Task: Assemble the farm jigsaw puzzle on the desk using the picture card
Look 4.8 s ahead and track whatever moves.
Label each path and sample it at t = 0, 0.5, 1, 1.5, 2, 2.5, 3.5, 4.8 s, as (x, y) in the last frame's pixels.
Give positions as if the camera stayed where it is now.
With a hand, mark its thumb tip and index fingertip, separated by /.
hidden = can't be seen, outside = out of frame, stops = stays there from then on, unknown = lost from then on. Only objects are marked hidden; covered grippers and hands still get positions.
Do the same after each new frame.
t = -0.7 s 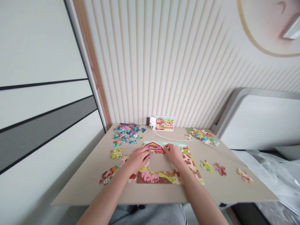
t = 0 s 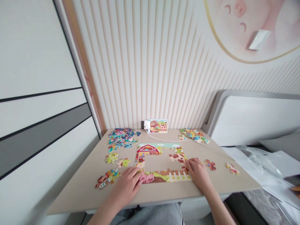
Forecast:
yellow-green puzzle piece: (112, 157) (112, 157) (112, 157) (113, 160) (144, 166) (148, 166) (149, 163) (160, 146)
left hand: (140, 180)/(145, 175) (141, 183)/(145, 176) (126, 168)/(130, 165) (115, 163)/(114, 155) (143, 171)/(148, 156) (144, 165)/(147, 157) (144, 166)/(148, 159) (143, 170)/(149, 166)
right hand: (188, 162)/(187, 167) (187, 165)/(186, 167) (190, 165)/(189, 164) (190, 165)/(189, 165) (169, 164)/(166, 163) (153, 164)/(151, 160) (153, 163)/(152, 163) (161, 149)/(160, 144)

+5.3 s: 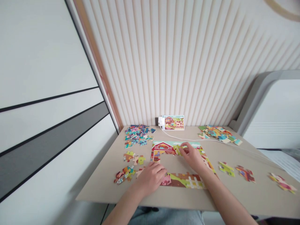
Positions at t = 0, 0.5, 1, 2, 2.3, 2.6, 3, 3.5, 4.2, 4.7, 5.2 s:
yellow-green puzzle piece: (178, 149) (181, 146) (180, 146) (184, 144) (193, 145) (192, 145) (187, 146) (186, 149) (197, 156) (195, 155) (192, 150)
left hand: (165, 177)/(168, 174) (140, 149)/(142, 148) (130, 150)/(130, 150) (130, 152)/(130, 150) (134, 155)/(134, 153) (134, 154)/(131, 151) (132, 153)/(128, 151) (133, 153)/(128, 149) stops
right hand: (180, 148)/(181, 148) (184, 146)/(185, 147) (185, 147)/(183, 142) (187, 146)/(186, 140) (197, 145)/(196, 140) (196, 145)/(195, 140) (191, 145)/(192, 140) (190, 145)/(186, 143) (194, 159)/(196, 152) (195, 160)/(194, 150) (193, 154)/(189, 148)

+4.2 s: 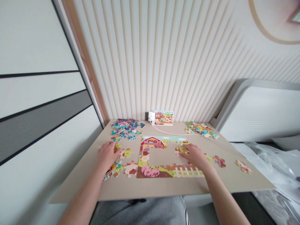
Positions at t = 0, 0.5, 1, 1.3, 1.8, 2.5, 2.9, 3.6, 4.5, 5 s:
yellow-green puzzle piece: (183, 149) (181, 148) (178, 144) (177, 144) (175, 145) (168, 144) stops
right hand: (181, 152)/(182, 145) (181, 152)/(181, 144) (180, 147)/(177, 142) (184, 145)/(181, 142) (179, 147)/(177, 143) (174, 147)/(171, 146) (171, 148)/(167, 146) (193, 139)/(191, 139) (207, 158)/(206, 154) (205, 160)/(207, 151)

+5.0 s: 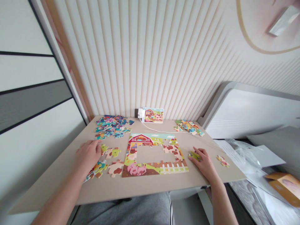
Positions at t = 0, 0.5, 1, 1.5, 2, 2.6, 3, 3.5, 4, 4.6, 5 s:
yellow-green puzzle piece: (195, 155) (196, 154) (174, 143) (166, 142) stops
left hand: (99, 145)/(100, 142) (100, 144)/(101, 143) (102, 145)/(104, 143) (107, 146)/(109, 144) (107, 146)/(108, 145) (107, 146)/(109, 145) (105, 145)/(107, 145) (93, 145)/(96, 141) (96, 146)/(100, 143) (96, 145)/(100, 144) (94, 146)/(100, 142)
right hand: (191, 156)/(193, 148) (198, 150)/(198, 151) (177, 144)/(177, 144) (168, 142)/(170, 145) (169, 143)/(168, 142) (167, 143)/(165, 142) (178, 138)/(176, 137) (178, 138)/(177, 138) (177, 139)/(175, 139) stops

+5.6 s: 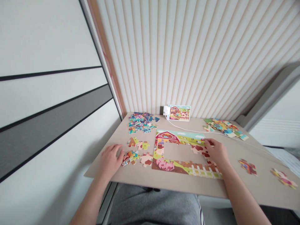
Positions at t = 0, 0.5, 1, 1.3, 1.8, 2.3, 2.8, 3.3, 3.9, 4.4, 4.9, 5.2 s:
red and purple puzzle piece: (247, 167) (247, 167) (247, 166) (244, 164) (186, 140) (168, 143) stops
left hand: (122, 149)/(123, 146) (132, 158)/(132, 152) (131, 159)/(131, 152) (131, 158)/(131, 151) (156, 152)/(159, 149) (160, 155)/(163, 149) (160, 156)/(163, 150) (161, 156)/(165, 150) (161, 156)/(166, 149) (157, 154)/(162, 150) stops
right hand: (206, 141)/(204, 142) (207, 146)/(203, 144) (243, 164)/(253, 161) (240, 156)/(244, 153) (183, 137)/(184, 135) (172, 142)/(171, 143) (173, 143)/(172, 144) (172, 143)/(170, 144) (169, 148)/(167, 147) (195, 137)/(193, 140) (226, 155)/(223, 154) (226, 155)/(224, 154)

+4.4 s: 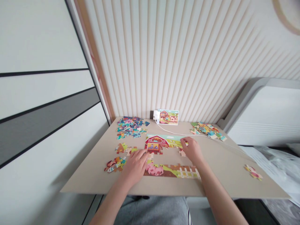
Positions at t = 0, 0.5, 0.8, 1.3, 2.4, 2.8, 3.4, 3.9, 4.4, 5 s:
red and white puzzle piece: (111, 166) (111, 166) (111, 166) (111, 166) (161, 167) (168, 151) (165, 150) stops
left hand: (146, 160)/(152, 155) (146, 161)/(152, 157) (146, 161)/(152, 157) (145, 170)/(151, 163) (158, 171)/(161, 160) (160, 167)/(161, 156) (159, 167)/(159, 163) (160, 167)/(159, 163) (160, 166)/(159, 162) (160, 171)/(159, 163)
right hand: (182, 140)/(181, 143) (209, 155)/(207, 155) (210, 155)/(208, 155) (210, 156)/(208, 155) (180, 165)/(176, 162) (173, 151)/(171, 149) (171, 149)/(169, 147) (168, 151)/(171, 152) (168, 152)/(162, 148) (175, 152)/(172, 153)

